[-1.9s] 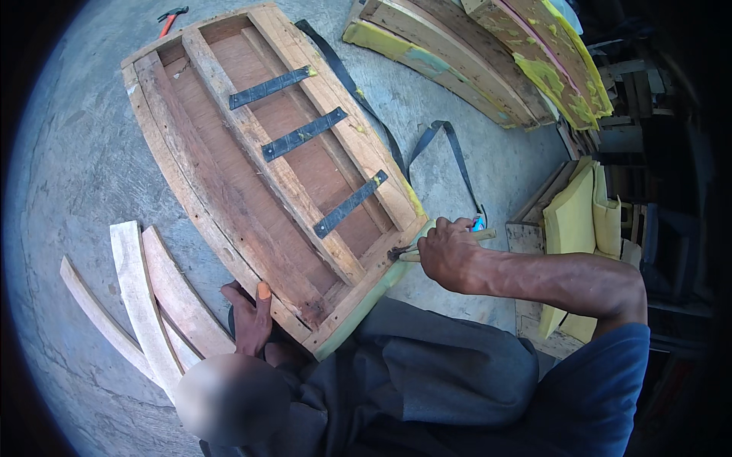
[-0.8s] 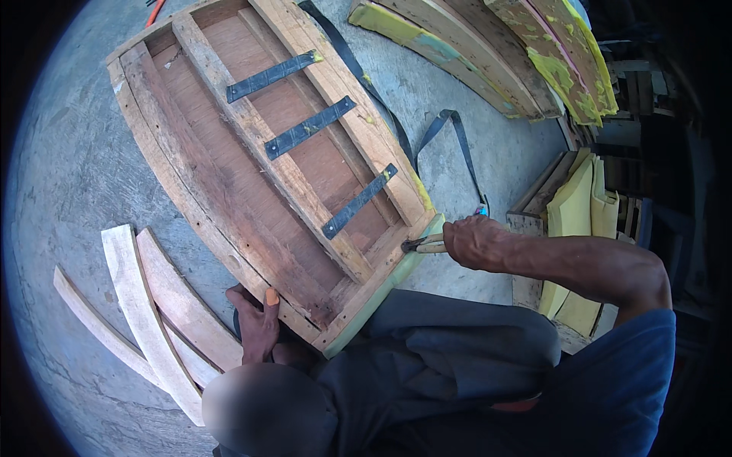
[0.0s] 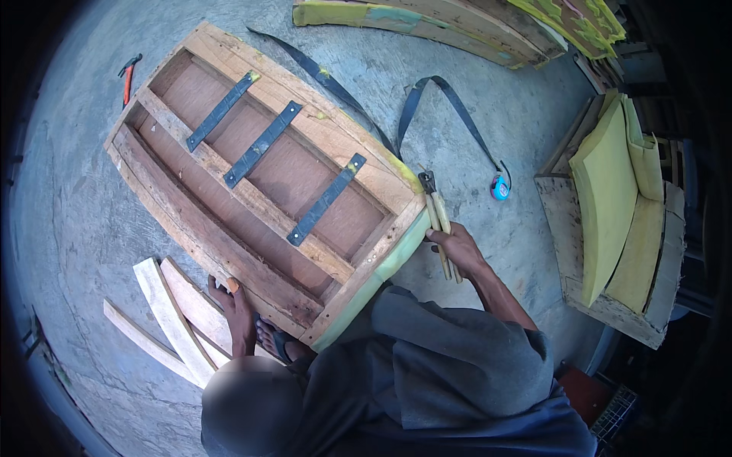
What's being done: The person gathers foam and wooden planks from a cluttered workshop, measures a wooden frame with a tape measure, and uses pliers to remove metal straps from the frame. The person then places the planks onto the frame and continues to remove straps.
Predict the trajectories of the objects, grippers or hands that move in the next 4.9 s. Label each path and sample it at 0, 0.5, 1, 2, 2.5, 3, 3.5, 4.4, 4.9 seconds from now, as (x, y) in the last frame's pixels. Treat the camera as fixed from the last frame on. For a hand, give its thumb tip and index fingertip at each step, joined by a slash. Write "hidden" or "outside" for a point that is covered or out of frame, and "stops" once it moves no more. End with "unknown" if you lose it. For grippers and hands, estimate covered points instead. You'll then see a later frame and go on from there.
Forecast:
wooden seat frame: (263, 189) (255, 186) (248, 233) (230, 230) (227, 231) (230, 227) (237, 232) (226, 226) (225, 227)
pliers with pale yellow handles: (438, 215) (434, 213) (410, 180) (400, 198) (397, 204) (416, 186) (419, 176) (409, 194) (411, 194)
left hand: (231, 278)/(209, 273) (263, 236)/(239, 254) (267, 272)/(257, 292) (274, 265)/(262, 283) (273, 266)/(264, 281) (276, 269)/(267, 284) (263, 272)/(254, 292) (274, 259)/(259, 275) (272, 264)/(262, 276)
right hand: (430, 232)/(426, 229) (420, 223)/(416, 217) (441, 189)/(437, 175) (432, 215)/(415, 188) (420, 223)/(413, 200) (430, 175)/(432, 165) (420, 191)/(422, 183) (429, 202)/(409, 176) (422, 193)/(423, 178)

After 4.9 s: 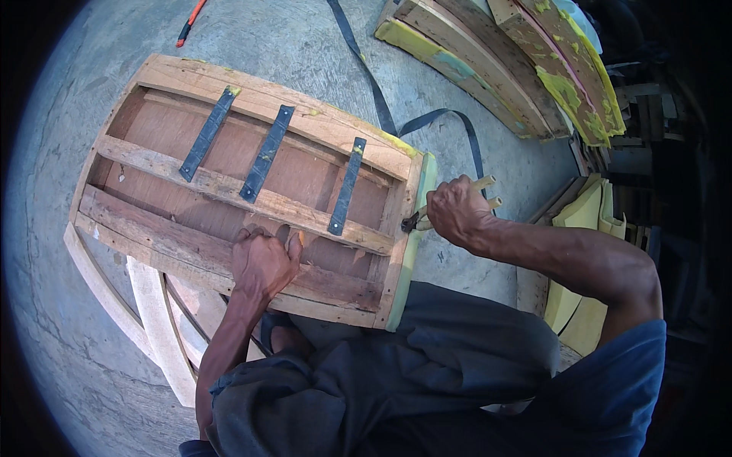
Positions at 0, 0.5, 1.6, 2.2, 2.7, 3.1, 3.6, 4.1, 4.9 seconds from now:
pliers with pale yellow handles: (435, 215) (446, 220) (400, 239) (375, 237) (378, 234) (385, 236) (418, 228) (417, 238) (362, 219)
short black strap: (348, 186) (348, 186) (348, 186) (348, 186) (348, 186) (350, 175) (359, 183) (329, 150) (331, 153)
left hand: (298, 240)/(277, 250) (303, 235)/(293, 237) (348, 233)/(347, 222) (350, 224)/(343, 216) (349, 214)/(350, 207) (339, 207)/(344, 199) (348, 201)/(355, 191) (344, 164)/(351, 146) (347, 174)/(358, 160)
right hand: (445, 216)/(447, 205) (443, 230)/(442, 221) (432, 247)/(422, 227) (393, 261)/(397, 232) (395, 228)/(399, 214) (405, 239)/(408, 232) (420, 251)/(421, 237) (448, 242)/(441, 228) (396, 212)/(384, 199)

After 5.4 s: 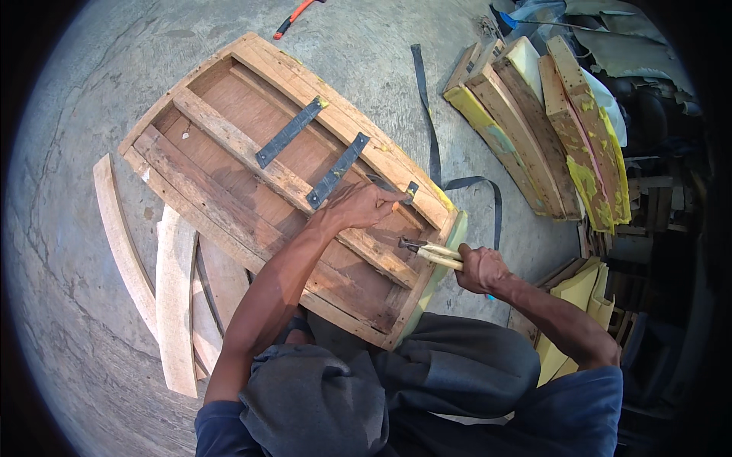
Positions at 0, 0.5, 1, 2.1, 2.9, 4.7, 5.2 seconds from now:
pliers with pale yellow handles: (436, 252) (496, 245) (450, 196) (443, 219) (445, 198) (450, 198) (483, 213)
short black strap: (389, 189) (411, 161) (412, 159) (412, 157) (414, 159) (404, 100) (404, 100)
left hand: (396, 207)/(409, 199) (430, 180)/(425, 177) (437, 160)/(426, 164) (427, 144)/(428, 160) (431, 151)/(433, 166) (353, 175)/(331, 179) (361, 166)/(348, 164)
right hand: (462, 272)/(468, 265) (503, 267)/(503, 260) (475, 213)/(474, 192) (459, 237)/(463, 226) (471, 205)/(475, 203) (469, 196)/(472, 188) (474, 226)/(475, 222)

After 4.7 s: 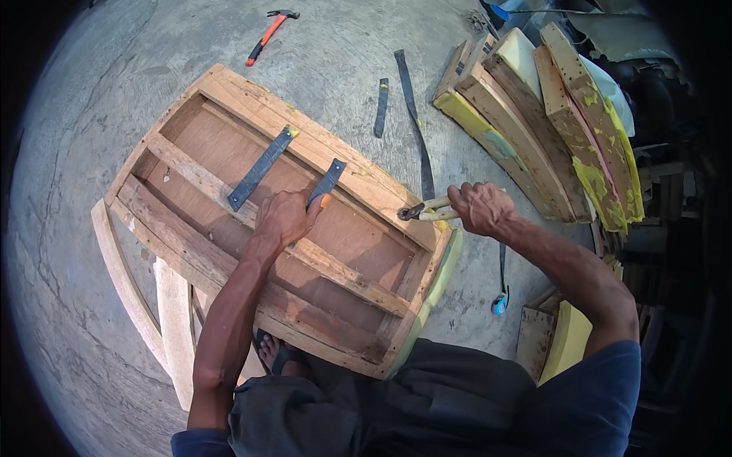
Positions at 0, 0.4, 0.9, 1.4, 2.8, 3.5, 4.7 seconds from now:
pliers with pale yellow handles: (437, 209) (479, 219) (377, 163) (364, 151) (360, 145) (361, 154) (473, 228)
short black strap: (324, 189) (324, 189) (324, 189) hidden (280, 182) (284, 181) (289, 197)
left hand: (323, 199)/(304, 204) (333, 187)/(322, 184) (353, 210)/(332, 174) (360, 216)/(337, 178) (277, 173)/(296, 189) (274, 177)/(297, 196) (285, 162)/(292, 201)
right hand: (458, 205)/(462, 196) (470, 234)/(471, 229) (399, 173)/(401, 169) (386, 160)/(398, 154) (386, 155)/(372, 132) (385, 150)/(383, 138) (466, 240)/(469, 233)

